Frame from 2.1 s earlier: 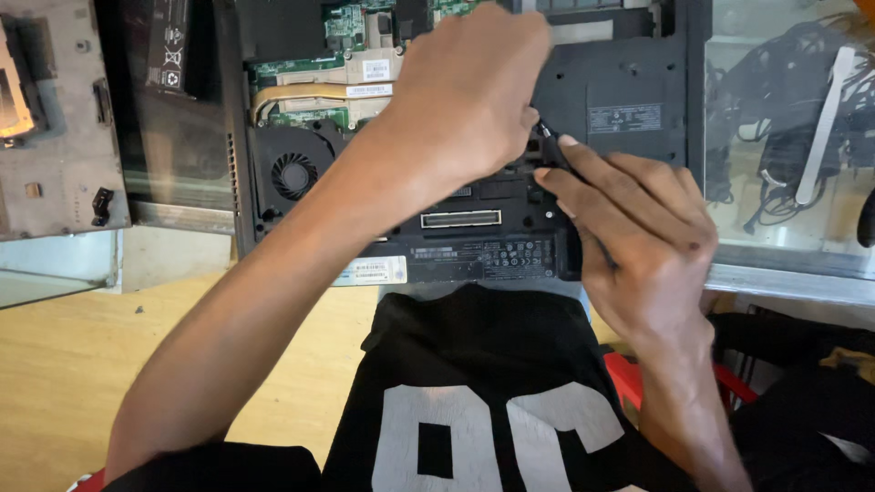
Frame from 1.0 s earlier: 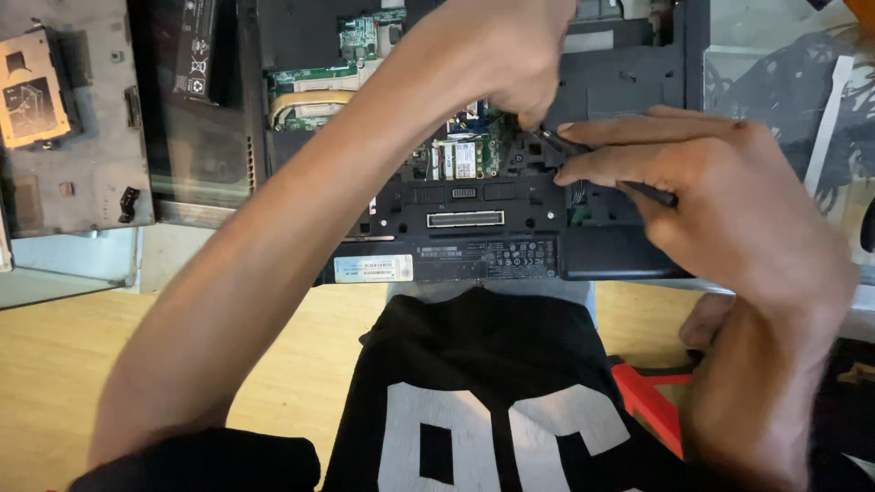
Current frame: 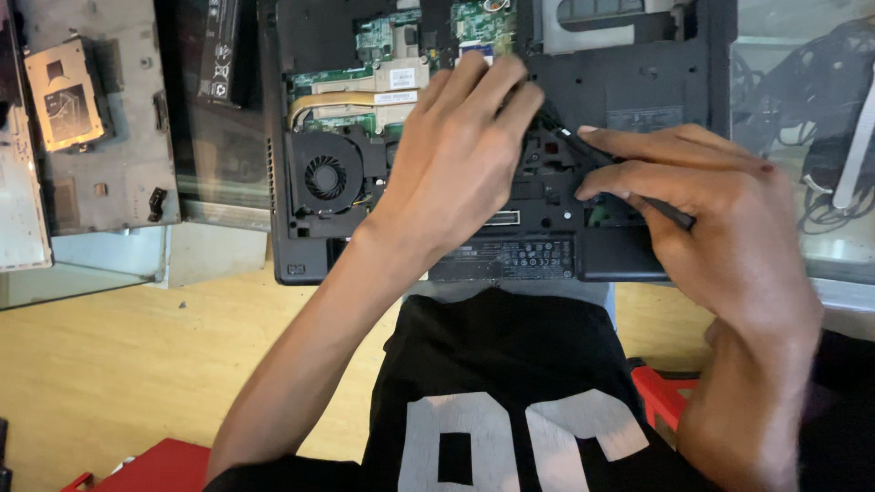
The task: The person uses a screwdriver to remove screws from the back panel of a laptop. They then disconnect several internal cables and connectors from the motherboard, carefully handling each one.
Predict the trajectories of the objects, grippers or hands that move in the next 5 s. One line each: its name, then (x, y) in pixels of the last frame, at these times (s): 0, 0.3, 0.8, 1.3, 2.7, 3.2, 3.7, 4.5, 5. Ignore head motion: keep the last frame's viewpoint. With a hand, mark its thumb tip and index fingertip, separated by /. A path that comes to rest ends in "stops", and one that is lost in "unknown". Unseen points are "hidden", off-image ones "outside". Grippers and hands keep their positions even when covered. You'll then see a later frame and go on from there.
black precision screwdriver: (625, 179) (620, 178) (619, 180) (630, 182) (617, 184) (598, 168) (618, 176) (615, 168) (645, 168)
bundle of thin black internal wires: (541, 120) (544, 122) (547, 126) (550, 129) (548, 132) (551, 123) (554, 114) (564, 122) (569, 127)
left hand: (495, 115)/(524, 99) (530, 100)/(535, 112) (503, 127)/(539, 127) (508, 129)/(532, 129) (507, 124)/(534, 126) (532, 128)/(546, 123) (535, 128)/(540, 124) (496, 145)/(552, 111) (502, 128)/(571, 99)
right hand: (656, 202)/(585, 193) (654, 201)/(582, 195) (650, 200)/(587, 196) (638, 195)/(595, 196) (634, 192)/(581, 191) (643, 169)/(590, 199) (649, 190)/(585, 193) (644, 186)/(585, 189) (641, 176)/(607, 183)

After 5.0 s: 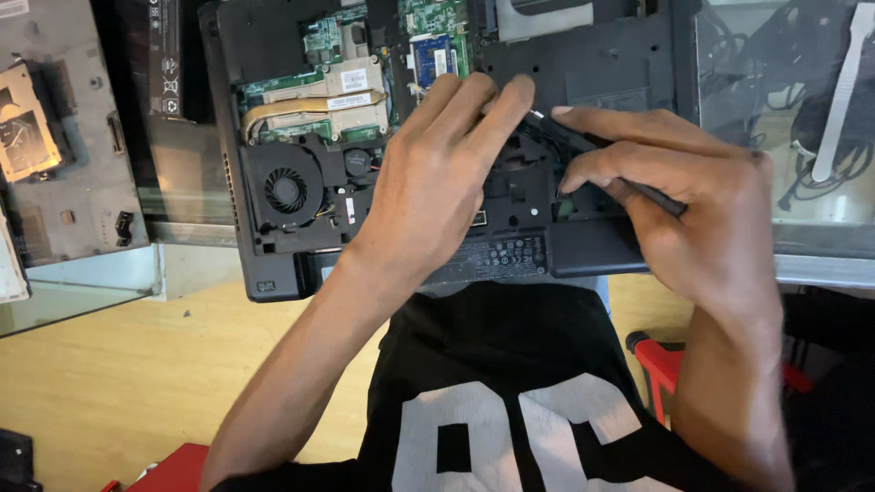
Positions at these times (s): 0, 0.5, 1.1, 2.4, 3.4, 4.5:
black precision screwdriver: (606, 161) (593, 166) (582, 168) (626, 174) (580, 164) (608, 160)
bundle of thin black internal wires: (525, 123) (508, 120) (512, 122) hidden (499, 118) (508, 119)
left hand: (458, 127)/(522, 94) (456, 124)/(495, 106) (444, 141)/(491, 108) (512, 103)/(522, 136) (481, 104)/(483, 121) (483, 107)/(498, 103)
right hand: (604, 169)/(567, 180) (602, 174)/(556, 189) (606, 170)/(549, 188) (580, 168)/(564, 142) (575, 177)/(540, 163) (578, 166)/(557, 148)

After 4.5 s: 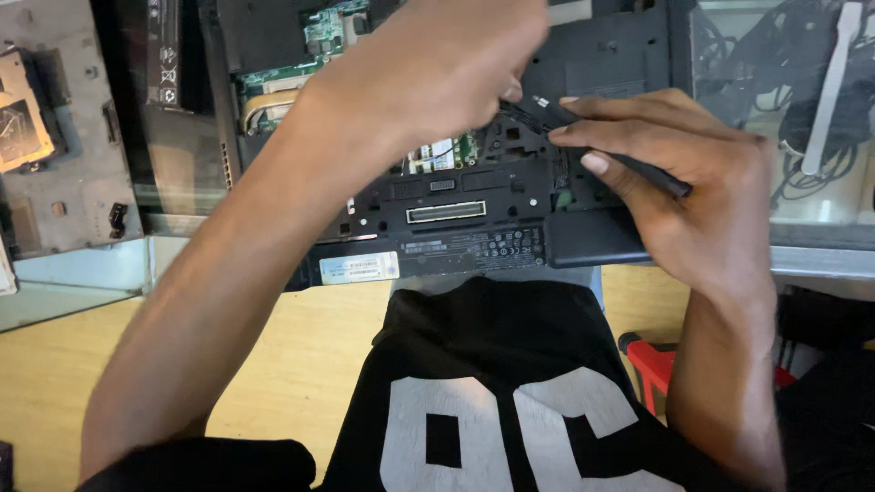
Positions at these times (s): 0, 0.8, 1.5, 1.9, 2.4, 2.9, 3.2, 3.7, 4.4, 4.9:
black precision screwdriver: (611, 146) (641, 146) (652, 132) (648, 132) (648, 133) (657, 132) (635, 129) (565, 119) (580, 120) (598, 120)
bundle of thin black internal wires: (511, 108) (534, 124) (540, 130) (479, 108) (488, 103) (477, 101) (483, 95) (477, 88) (476, 96) (486, 98)
left hand: (487, 96)/(501, 92) (534, 110)/(530, 58) (565, 125)/(568, 14) (459, 117)/(448, 115) (475, 98)/(449, 109) (464, 100)/(457, 52) (466, 94)/(458, 85) (479, 64)/(450, 101) (464, 99)/(466, 88) (468, 101)/(463, 90)
right hand: (581, 153)/(561, 134) (597, 146)/(593, 136) (606, 130)/(604, 122) (609, 127)/(599, 116) (611, 128)/(603, 113) (622, 130)/(627, 98) (594, 134)/(601, 92) (533, 130)/(529, 92) (551, 130)/(546, 92) (563, 125)/(564, 92)

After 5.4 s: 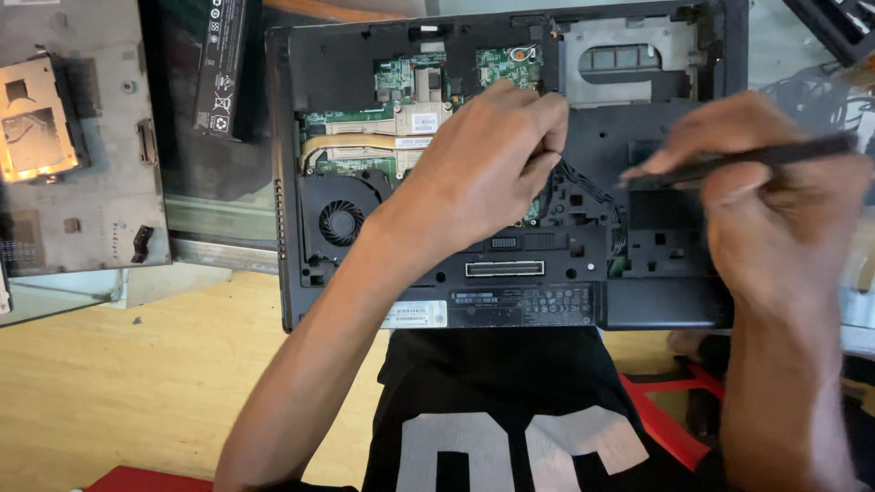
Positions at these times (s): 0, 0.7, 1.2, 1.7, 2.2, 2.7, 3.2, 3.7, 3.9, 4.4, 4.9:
black precision screwdriver: (738, 163) (690, 154) (663, 170) (658, 170) (675, 165) (661, 176) (668, 179) (609, 127) (611, 121) (604, 130) (609, 115)
left hand: (538, 155)/(538, 165) (544, 157)/(556, 146) (531, 180)/(545, 152) (534, 162)/(538, 153) (543, 155)/(537, 156) (555, 159)/(544, 180) (552, 158)/(545, 176) (548, 161)/(548, 184) (541, 156)/(545, 195) (541, 182)/(555, 198) (542, 224)/(546, 211)
right hand: (725, 168)/(665, 163) (652, 165)/(622, 154) (621, 180)/(607, 173) (608, 181)/(605, 163) (636, 169)/(620, 161) (614, 186)/(608, 167) (626, 181)/(617, 169) (559, 161)/(594, 170) (565, 159)/(597, 174) (561, 162)/(604, 179) (558, 152)/(619, 168)

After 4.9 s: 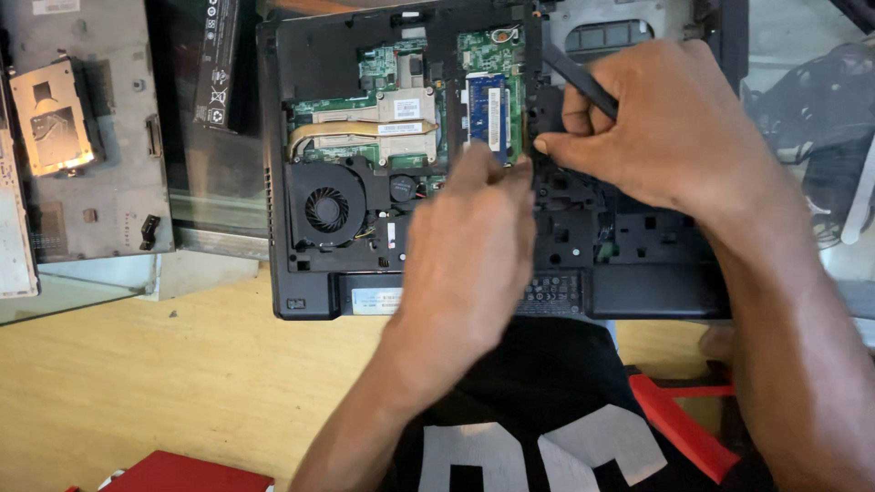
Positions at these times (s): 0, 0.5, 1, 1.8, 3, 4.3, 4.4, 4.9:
black precision screwdriver: (596, 94) (608, 90) (614, 109) (605, 100) (642, 78) (584, 86) (585, 82) (577, 83)
bundle of thin black internal wires: (532, 153) (539, 151) (552, 156) (541, 153) (580, 153) (530, 156) (536, 157) (521, 156)
left hand: (522, 206)/(528, 194) (534, 148)/(520, 196) (542, 147)/(514, 144) (527, 145)/(482, 160) (429, 147)/(433, 134) (459, 199)/(490, 195) (504, 185)/(518, 161) (497, 161)/(487, 157)
right hand: (546, 135)/(607, 148) (547, 142)/(579, 135) (568, 156)/(602, 158) (555, 156)/(602, 156) (598, 153)/(607, 148) (552, 149)/(596, 159) (552, 147)/(574, 152) (541, 144)/(578, 159)

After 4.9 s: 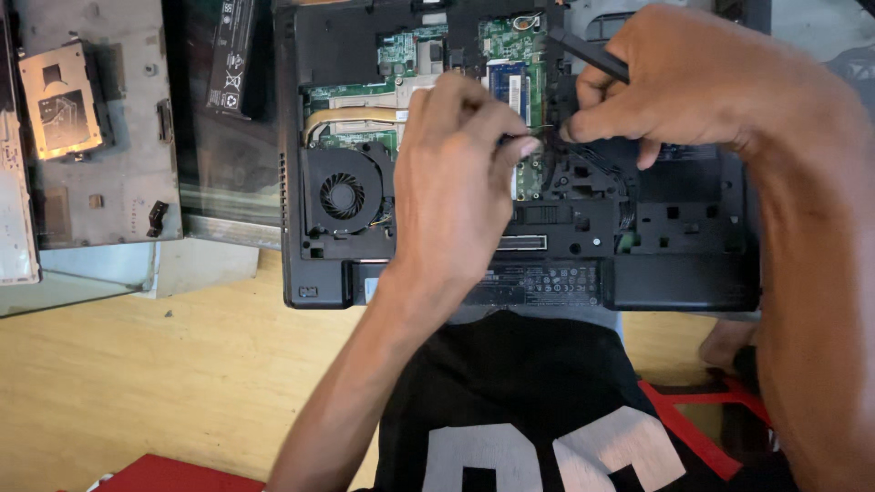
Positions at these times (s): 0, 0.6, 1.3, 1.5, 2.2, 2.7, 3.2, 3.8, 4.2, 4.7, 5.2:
black precision screwdriver: (607, 64) (613, 63) (613, 57) (598, 55) (602, 60) (555, 64) (566, 62) (576, 56) (561, 66) (574, 75) (596, 87)
bundle of thin black internal wires: (550, 137) (549, 149) (550, 142) (547, 134) (546, 126) (546, 130) (548, 144) (581, 135) (558, 141) (547, 148) (542, 139)
left hand: (528, 139)/(518, 134) (526, 168)/(505, 154) (503, 158)/(479, 126) (487, 148)/(526, 126) (504, 198)/(546, 170) (533, 143)/(539, 145) (537, 178)/(546, 180) (589, 170)/(579, 201) (561, 162)/(558, 158) (523, 187)/(527, 189) (529, 136)/(528, 132)
right hand: (566, 129)/(605, 143) (576, 126)/(607, 121) (572, 125)/(586, 117) (564, 121)/(583, 91) (559, 119)/(587, 130) (553, 135)/(597, 138) (555, 127)/(593, 131) (566, 119)/(619, 105) (562, 126)/(612, 120) (554, 124)/(595, 139) (560, 127)/(597, 138)

